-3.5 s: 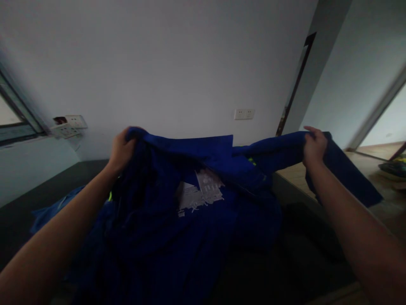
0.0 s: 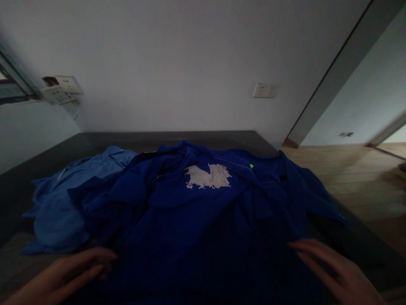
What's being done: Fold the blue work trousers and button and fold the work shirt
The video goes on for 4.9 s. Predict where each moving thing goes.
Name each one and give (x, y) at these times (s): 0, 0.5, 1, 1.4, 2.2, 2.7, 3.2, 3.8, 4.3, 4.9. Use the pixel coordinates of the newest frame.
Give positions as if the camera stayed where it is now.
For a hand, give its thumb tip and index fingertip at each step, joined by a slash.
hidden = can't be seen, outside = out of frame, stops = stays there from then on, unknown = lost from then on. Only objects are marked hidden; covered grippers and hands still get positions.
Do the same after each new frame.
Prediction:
dark blue work shirt with reflective stripes: (206, 216) (205, 213) (202, 213) (205, 212) (200, 208) (203, 206) (204, 205) (205, 213) (196, 217) (198, 219)
right hand: (302, 259)/(290, 248) (291, 210)/(288, 201) (294, 230)/(286, 219) (248, 238)/(241, 221) (182, 266)/(173, 237) (180, 261)/(171, 235) (181, 265)/(171, 238) (191, 279)/(175, 245) (203, 274)/(186, 250) (157, 166)/(152, 150)

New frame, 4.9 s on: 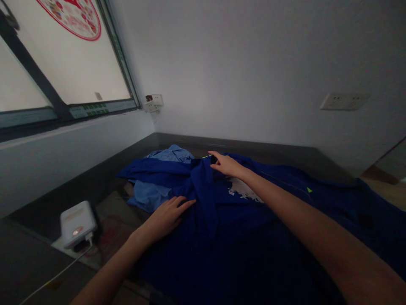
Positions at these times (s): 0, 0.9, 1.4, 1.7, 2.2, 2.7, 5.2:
dark blue work shirt with reflective stripes: (244, 225) (240, 221) (245, 227) (248, 229) (240, 223) (245, 231) (241, 215)
left hand: (177, 215)/(196, 201) (150, 280)/(147, 285) (158, 256)/(169, 242) (148, 247)/(152, 232) (142, 262)/(155, 246) (137, 264)/(147, 237) (147, 137)/(148, 141)
right hand: (212, 166)/(209, 153) (234, 150)/(233, 145) (243, 172)/(240, 165) (229, 184)/(227, 177) unknown

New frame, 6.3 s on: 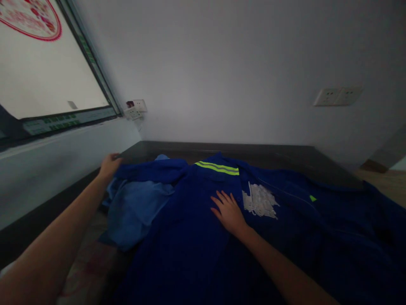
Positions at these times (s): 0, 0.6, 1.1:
left hand: (133, 153)/(132, 150) (165, 168)/(174, 165) (161, 184)/(167, 180)

